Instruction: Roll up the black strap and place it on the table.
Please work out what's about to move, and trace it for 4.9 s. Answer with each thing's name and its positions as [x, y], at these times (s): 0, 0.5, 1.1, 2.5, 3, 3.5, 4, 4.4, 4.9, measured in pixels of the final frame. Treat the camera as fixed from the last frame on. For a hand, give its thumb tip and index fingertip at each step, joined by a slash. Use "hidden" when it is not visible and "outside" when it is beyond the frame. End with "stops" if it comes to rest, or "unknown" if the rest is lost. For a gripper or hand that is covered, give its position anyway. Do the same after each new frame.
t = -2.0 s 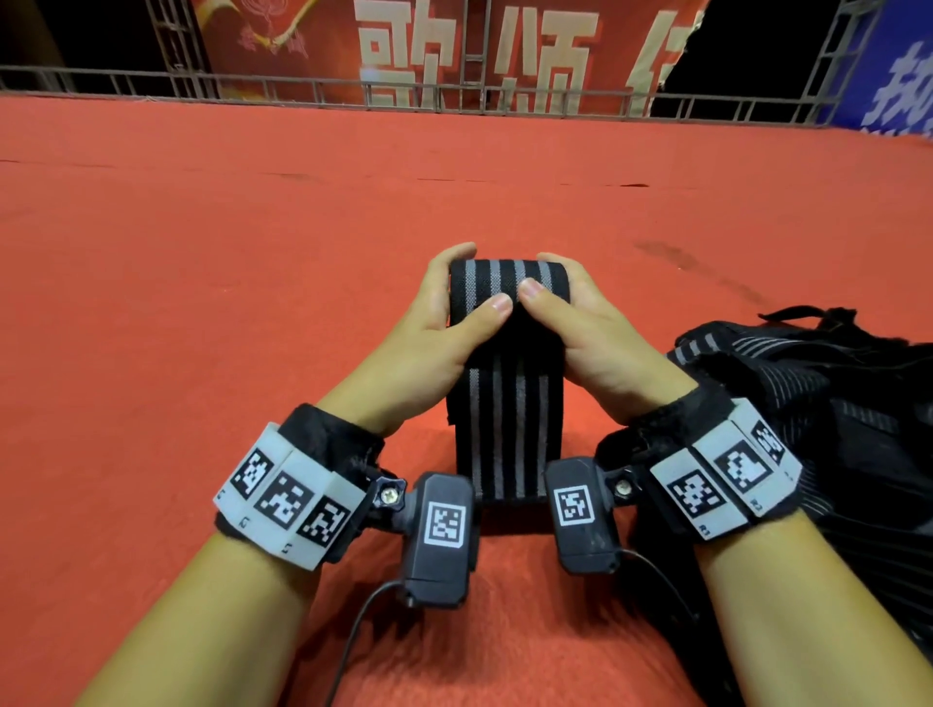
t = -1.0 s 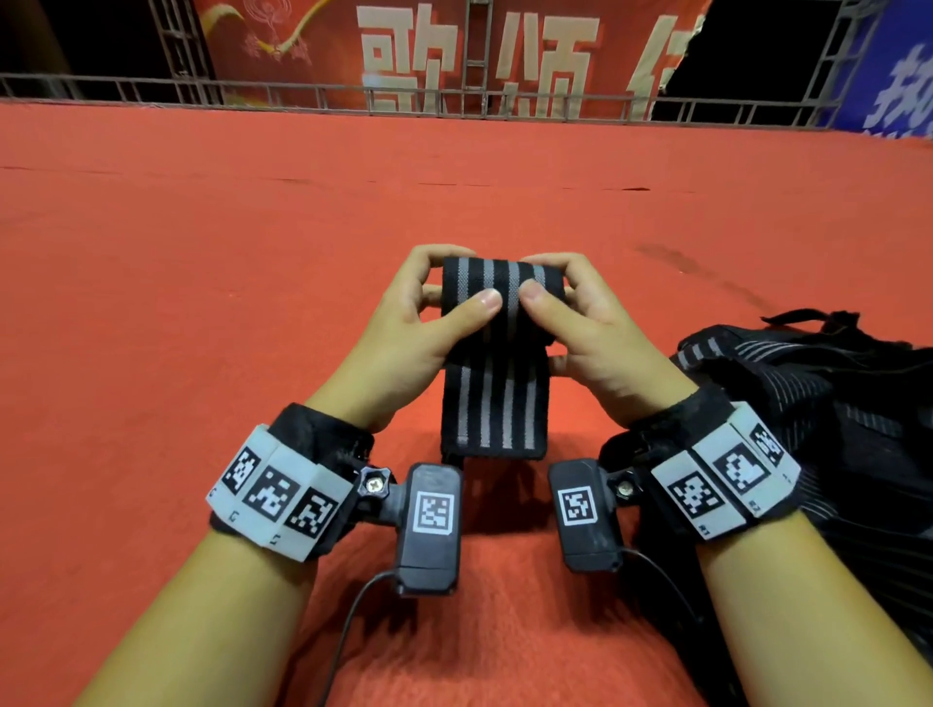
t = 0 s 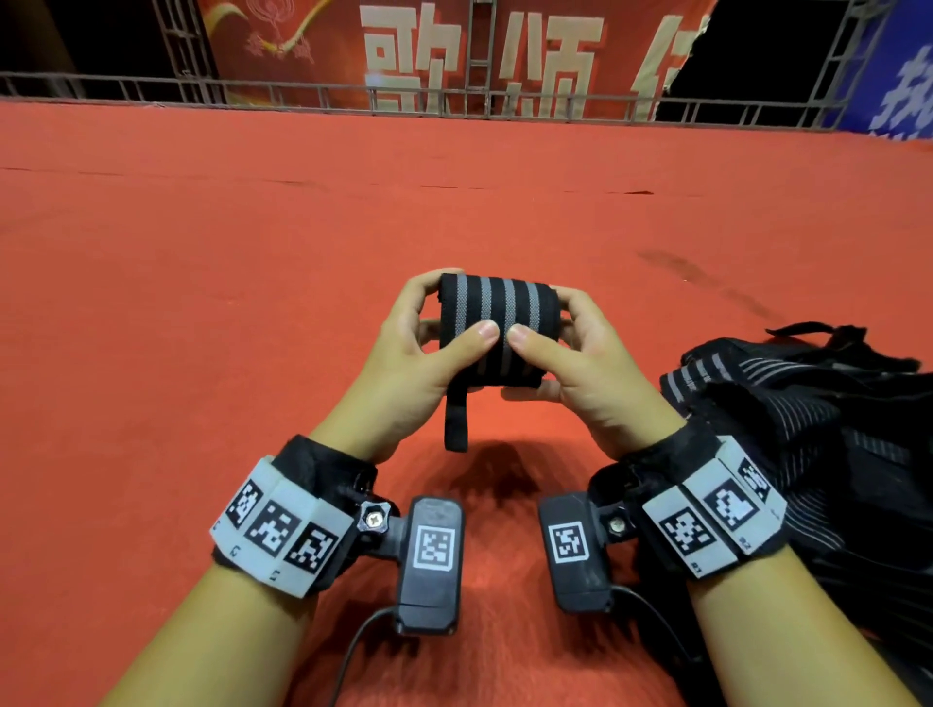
black strap with wide grey stripes and thumb loop: [499, 328] [386, 384] [320, 334] [303, 320] stops
black pinstriped strap: hidden [701, 469] hidden [731, 457] outside outside outside hidden [816, 114]
left hand: [496, 320]/[470, 280] [384, 358]/[374, 356] [309, 337]/[308, 320] [694, 471]/[647, 417] [899, 260]/[870, 283] outside outside unknown
right hand: [501, 330]/[520, 298] [386, 375]/[404, 382] [321, 321]/[347, 324] [875, 545]/[894, 540] [767, 507]/[798, 453] [769, 506]/[767, 496] [830, 424]/[798, 398] [847, 438]/[838, 433] outside/[825, 392]

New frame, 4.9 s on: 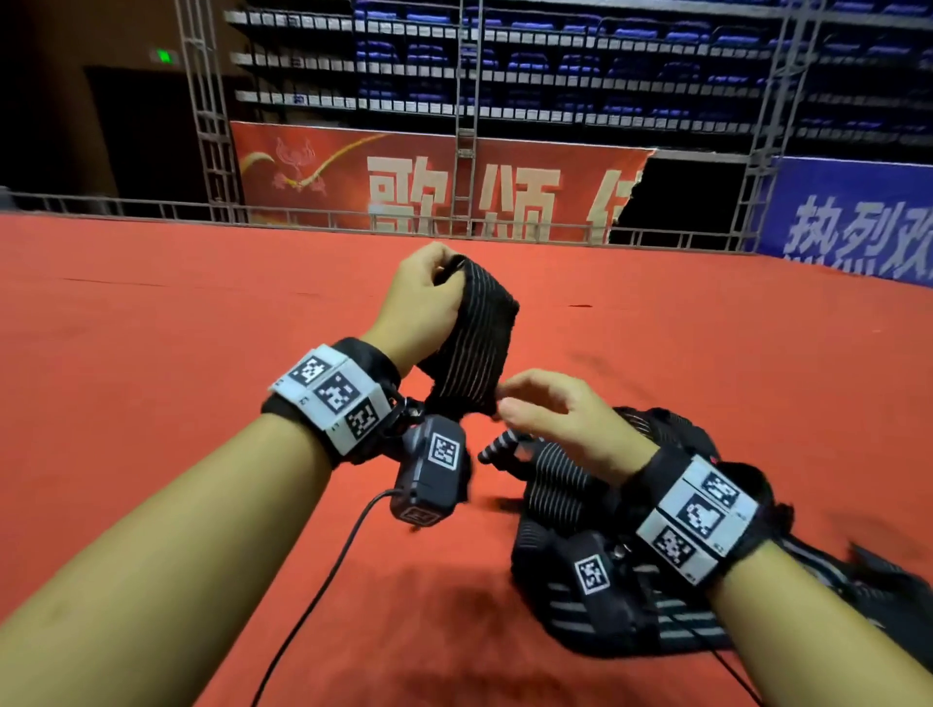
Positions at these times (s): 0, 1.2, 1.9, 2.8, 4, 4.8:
black pinstriped strap: [474, 338] [457, 480] [471, 501] [468, 517] [504, 508] [500, 483]
black pinstriped strap: hidden hidden hidden [543, 484] [599, 384] [583, 361]
left hand: [463, 272]/[467, 281] [431, 381]/[457, 370] [442, 334]/[443, 349] [465, 392]/[463, 407] [547, 404]/[542, 410] [533, 320]/[524, 327]
right hand: [483, 410]/[493, 400] [471, 365]/[459, 354] [483, 350]/[484, 361] [561, 485]/[531, 449] [632, 333]/[625, 355] [574, 329]/[565, 343]

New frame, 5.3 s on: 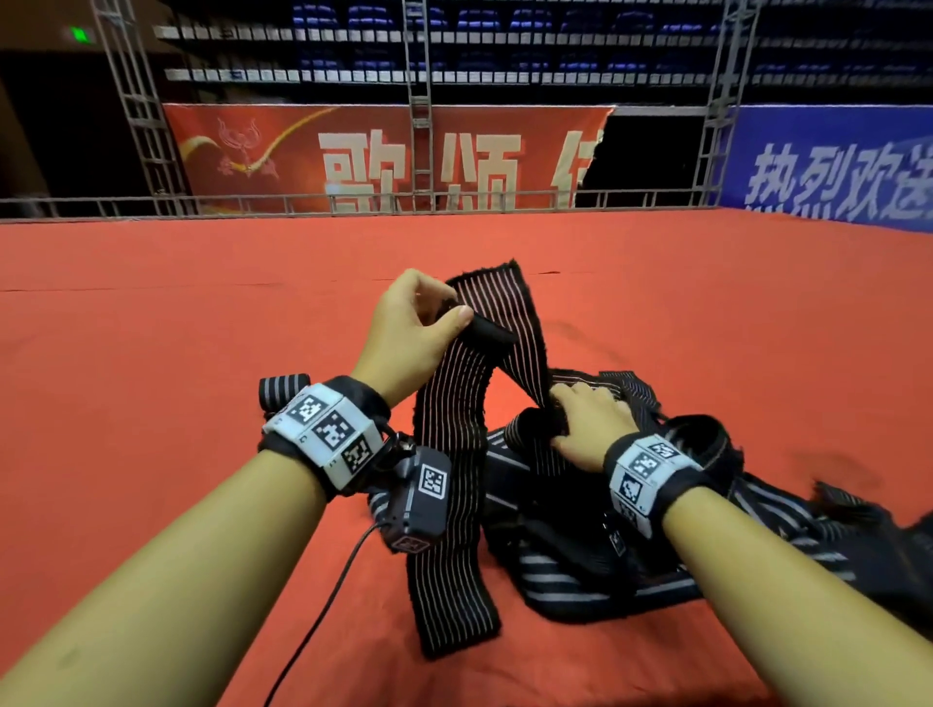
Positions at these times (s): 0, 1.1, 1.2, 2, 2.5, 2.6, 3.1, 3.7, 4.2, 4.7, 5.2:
black pinstriped strap: [452, 459] [388, 475] [364, 485] [437, 489] [404, 471] [402, 463] [367, 453] [336, 518] [350, 479] [394, 467] [397, 421]
black pinstriped strap: [510, 321] [473, 368] [465, 366] [493, 370] [458, 372] [454, 369] [437, 397] [429, 415] [405, 454] [419, 437] [412, 419]
left hand: [465, 306]/[452, 297] [380, 327]/[382, 313] [351, 329]/[351, 315] [464, 395]/[462, 405] [433, 356]/[428, 358] [422, 353]/[418, 359] [391, 307]/[386, 320] [335, 359]/[348, 352] [337, 277]/[330, 266] [333, 285]/[324, 300] [340, 244]/[351, 244]
right hand: [556, 437]/[554, 401] [523, 317]/[515, 315] [533, 336]/[526, 333] [491, 358]/[487, 352] [482, 429]/[490, 393] [494, 414]/[494, 411] [457, 331]/[446, 369] [463, 302]/[449, 295] [379, 310]/[366, 304] [395, 289]/[388, 292] [390, 219]/[374, 242]

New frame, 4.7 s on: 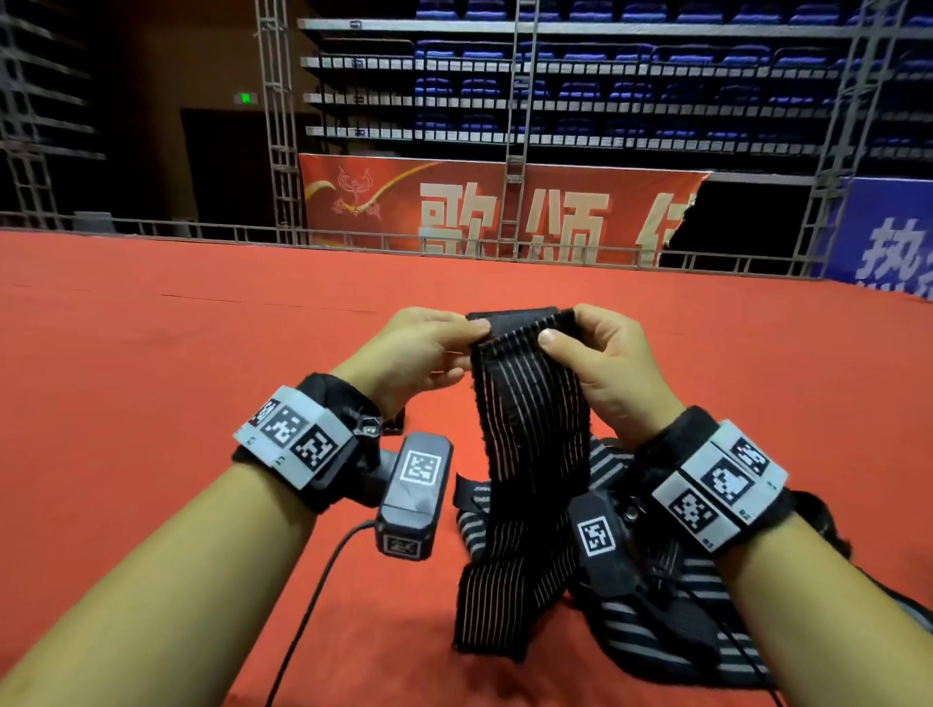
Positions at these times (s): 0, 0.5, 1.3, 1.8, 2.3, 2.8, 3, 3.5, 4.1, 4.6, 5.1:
black pinstriped strap: [522, 481] [533, 442] [497, 417] [512, 459] [491, 490] [492, 511] [493, 509] [490, 516] [487, 512] [498, 485] [491, 460]
left hand: [489, 327]/[484, 338] [508, 298]/[517, 299] [466, 247]/[476, 253] [486, 285]/[489, 280] [490, 320]/[483, 315] [496, 352]/[500, 359] [500, 352]/[510, 370] [493, 377]/[492, 384] [492, 370]/[494, 377] [488, 354]/[509, 367] [478, 332]/[481, 335]
right hand: [539, 335]/[535, 337] [548, 282]/[531, 297] [519, 353]/[541, 353] [537, 291]/[540, 282] [540, 339]/[543, 323] [532, 349]/[527, 345] [538, 350]/[537, 350] [507, 379]/[509, 371] [511, 380]/[518, 382] [509, 364]/[513, 347] [512, 351]/[504, 348]

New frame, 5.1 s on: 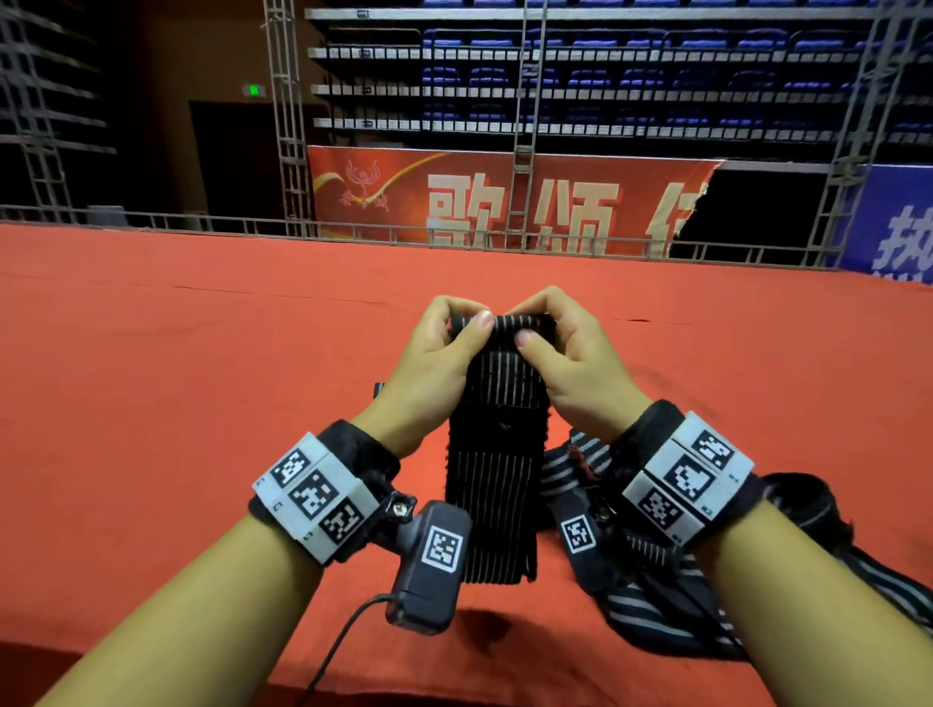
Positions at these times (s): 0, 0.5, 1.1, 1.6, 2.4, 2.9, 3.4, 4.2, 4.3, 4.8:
black pinstriped strap: [499, 437] [509, 438] [516, 448] [505, 443] [521, 444] [525, 427] [521, 420] [530, 422] [522, 421] [520, 417]
left hand: [487, 315]/[490, 318] [484, 327]/[490, 323] [494, 336]/[500, 337] [494, 343]/[495, 335] [504, 349]/[506, 340] [511, 357]/[510, 344] [514, 353]/[513, 350] [518, 362]/[513, 355] [515, 366]/[511, 354] [505, 362]/[505, 359]
right hand: [519, 333]/[512, 330] [514, 335]/[515, 322] [515, 341]/[516, 342] [521, 350]/[521, 343] [530, 338]/[525, 338] [535, 341]/[528, 349] [537, 341]/[533, 355] [531, 358]/[532, 354] [531, 357]/[528, 361] [517, 363]/[522, 354]

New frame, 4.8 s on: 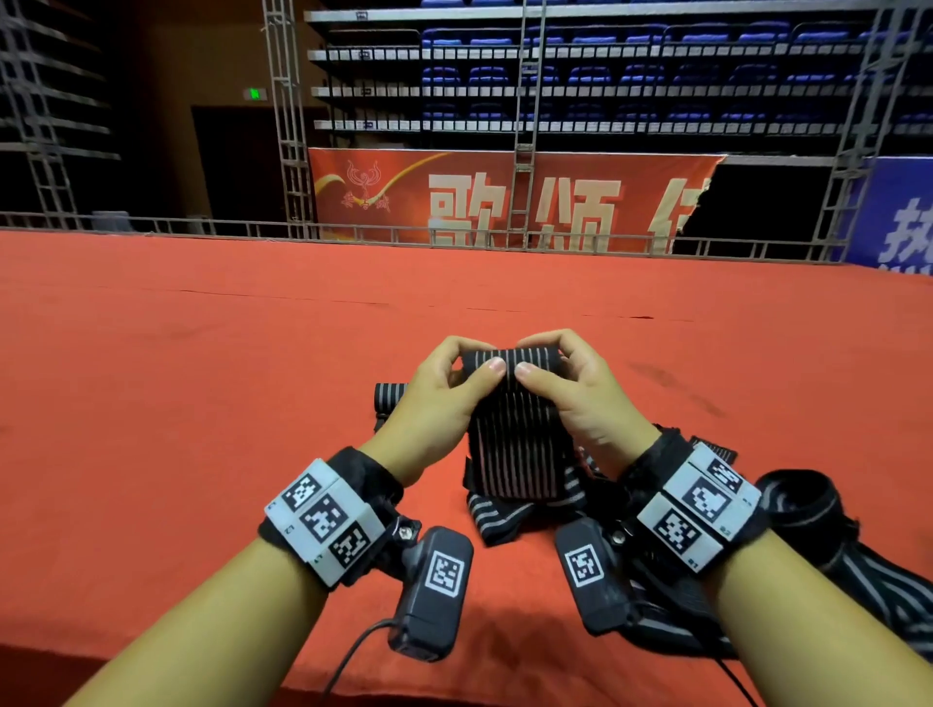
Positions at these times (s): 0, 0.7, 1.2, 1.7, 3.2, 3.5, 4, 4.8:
black pinstriped strap: [516, 415] [483, 409] [468, 419] [436, 448] [439, 400] stops
black strap with wide grey stripes: [518, 516] [518, 516] [518, 516] [518, 516] [518, 516] [518, 516] [521, 471] [582, 446]
left hand: [501, 360]/[501, 358] [466, 352]/[476, 355] [457, 365]/[463, 359] [413, 404]/[426, 403] [440, 393]/[439, 407] [500, 427]/[485, 430] [485, 423]/[491, 421] [600, 366]/[577, 362]
right hand: [514, 361]/[518, 352] [484, 366]/[493, 345] [481, 369]/[484, 376] [444, 419]/[459, 419] [450, 374]/[462, 391] [475, 324]/[478, 334] [543, 431]/[553, 431] [606, 387]/[621, 405]

